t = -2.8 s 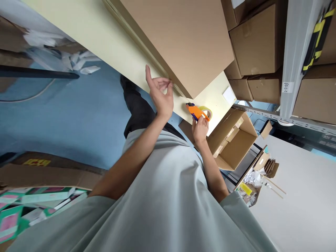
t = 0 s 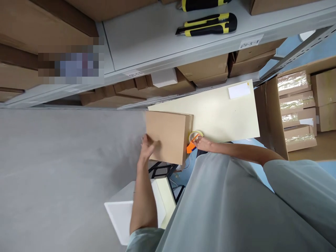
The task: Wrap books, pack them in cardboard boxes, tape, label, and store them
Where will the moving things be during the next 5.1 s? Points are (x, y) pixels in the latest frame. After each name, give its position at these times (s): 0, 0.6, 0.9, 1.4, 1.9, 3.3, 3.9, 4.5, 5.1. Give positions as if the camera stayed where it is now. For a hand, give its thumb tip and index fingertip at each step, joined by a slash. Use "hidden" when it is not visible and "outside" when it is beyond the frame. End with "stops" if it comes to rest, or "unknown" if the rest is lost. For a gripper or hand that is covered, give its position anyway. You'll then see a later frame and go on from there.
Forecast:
taped brown cardboard box: hidden (167, 135) (170, 133) (180, 116) (182, 119) (181, 128) (181, 148) (181, 128) (186, 117)
orange and blue tape dispenser: (194, 141) (200, 147) (225, 116) (210, 124) (210, 131) (217, 108) (133, 28) (144, 30) (144, 30)
right hand: (199, 144)/(195, 143) (206, 147)/(201, 147) (230, 121)/(225, 117) (215, 127)/(212, 125) (214, 135)/(211, 134) (220, 114)/(223, 111) (140, 48)/(143, 33) (185, 73)/(179, 52) (216, 126)/(210, 123)

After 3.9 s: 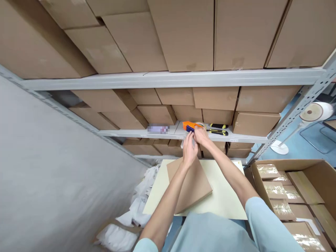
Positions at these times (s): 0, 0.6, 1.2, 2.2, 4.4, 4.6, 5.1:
taped brown cardboard box: (190, 184) (192, 173) (195, 172) (189, 182) (195, 173) stops
left hand: (195, 143)/(194, 133) (201, 181)/(200, 173) (207, 194)/(206, 184) (183, 159)/(183, 161) unknown
right hand: (194, 133)/(196, 129) (204, 144)/(204, 136) (216, 188)/(211, 187) (216, 187)/(210, 187) (239, 167)/(238, 165) (239, 168)/(238, 166) (237, 165)/(237, 164)

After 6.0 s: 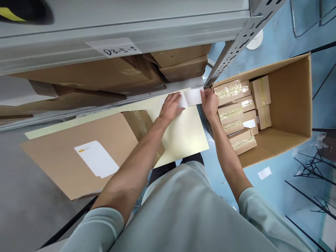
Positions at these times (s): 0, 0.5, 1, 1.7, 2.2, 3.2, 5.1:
white shipping label: (191, 98) (192, 96) (194, 99) (206, 113) (54, 232) hidden hidden
left hand: (185, 109)/(183, 95) (186, 108)/(185, 93) (186, 108)/(185, 93) (191, 112)/(183, 94) (95, 216)/(128, 185) unknown
right hand: (201, 89)/(201, 93) (203, 90)/(203, 93) (206, 93)/(204, 97) (214, 112)/(210, 113) (132, 204)/(127, 187) unknown

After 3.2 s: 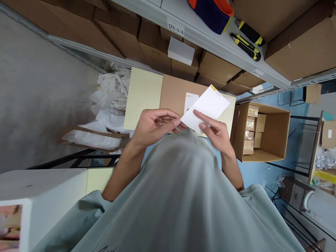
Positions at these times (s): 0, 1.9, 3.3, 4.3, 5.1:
white shipping label: (205, 109) (200, 116) (195, 119) (191, 106) (191, 106)
left hand: (183, 120)/(181, 122) (131, 68)/(131, 68) (191, 114)/(186, 116) (188, 109)/(185, 105) (188, 107)/(187, 96)
right hand: (200, 124)/(190, 112) (208, 121)/(206, 124) (203, 121)/(201, 124) (197, 108)/(197, 109) (194, 106)/(196, 97)

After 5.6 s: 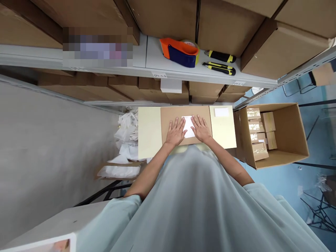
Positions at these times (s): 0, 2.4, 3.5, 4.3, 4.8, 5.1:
taped brown cardboard box: (186, 125) (304, 212) outside outside (307, 76) (276, 77)
white shipping label: (188, 127) (311, 196) hidden hidden hidden hidden
left hand: (187, 130)/(186, 120) (316, 219)/(306, 191) outside (327, 113)/(317, 111) (296, 93)/(293, 93) (276, 89)/(276, 90)
right hand: (192, 127)/(191, 117) (300, 223)/(286, 211) outside outside (302, 69)/(299, 68) (266, 76)/(263, 73)

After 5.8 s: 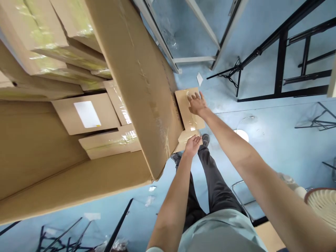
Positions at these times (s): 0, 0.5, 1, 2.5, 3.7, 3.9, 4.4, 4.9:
taped brown cardboard box: (190, 109) (196, 131) hidden hidden hidden hidden hidden hidden
left hand: (198, 136)/(196, 135) (198, 188)/(199, 193) outside outside outside outside outside unknown
right hand: (188, 107)/(188, 98) (212, 184)/(210, 173) outside outside outside outside unknown

